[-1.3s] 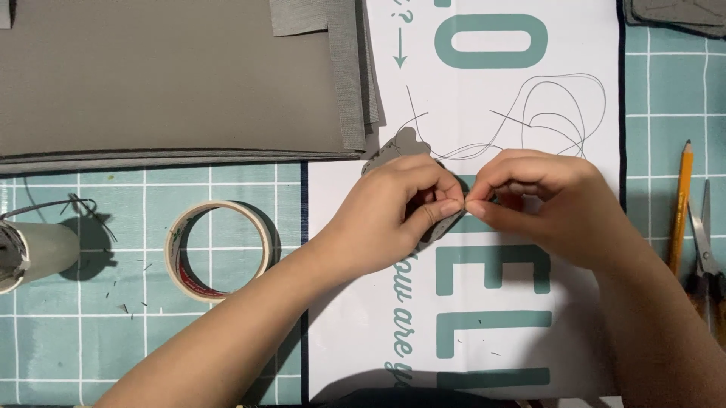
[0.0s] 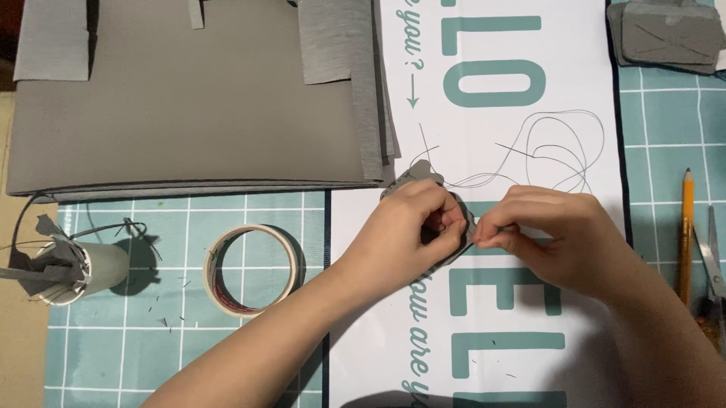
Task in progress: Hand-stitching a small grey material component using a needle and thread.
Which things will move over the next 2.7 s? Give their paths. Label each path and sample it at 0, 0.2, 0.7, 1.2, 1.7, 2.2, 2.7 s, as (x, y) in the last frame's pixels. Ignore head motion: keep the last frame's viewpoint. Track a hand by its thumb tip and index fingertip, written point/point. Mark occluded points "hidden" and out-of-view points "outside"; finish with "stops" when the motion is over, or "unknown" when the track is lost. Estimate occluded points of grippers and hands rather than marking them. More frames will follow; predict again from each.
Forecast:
left hand: (457, 226)/(453, 230) (456, 223)/(452, 226) (458, 221)/(454, 226) (469, 229)/(468, 230) (472, 232)/(472, 229) (471, 228)/(470, 228) (468, 224)/(464, 221)
right hand: (484, 236)/(483, 245) (484, 233)/(485, 247) (483, 234)/(482, 241) (483, 228)/(484, 223) (485, 226)/(486, 220) (484, 223)/(487, 215) (482, 223)/(483, 210)

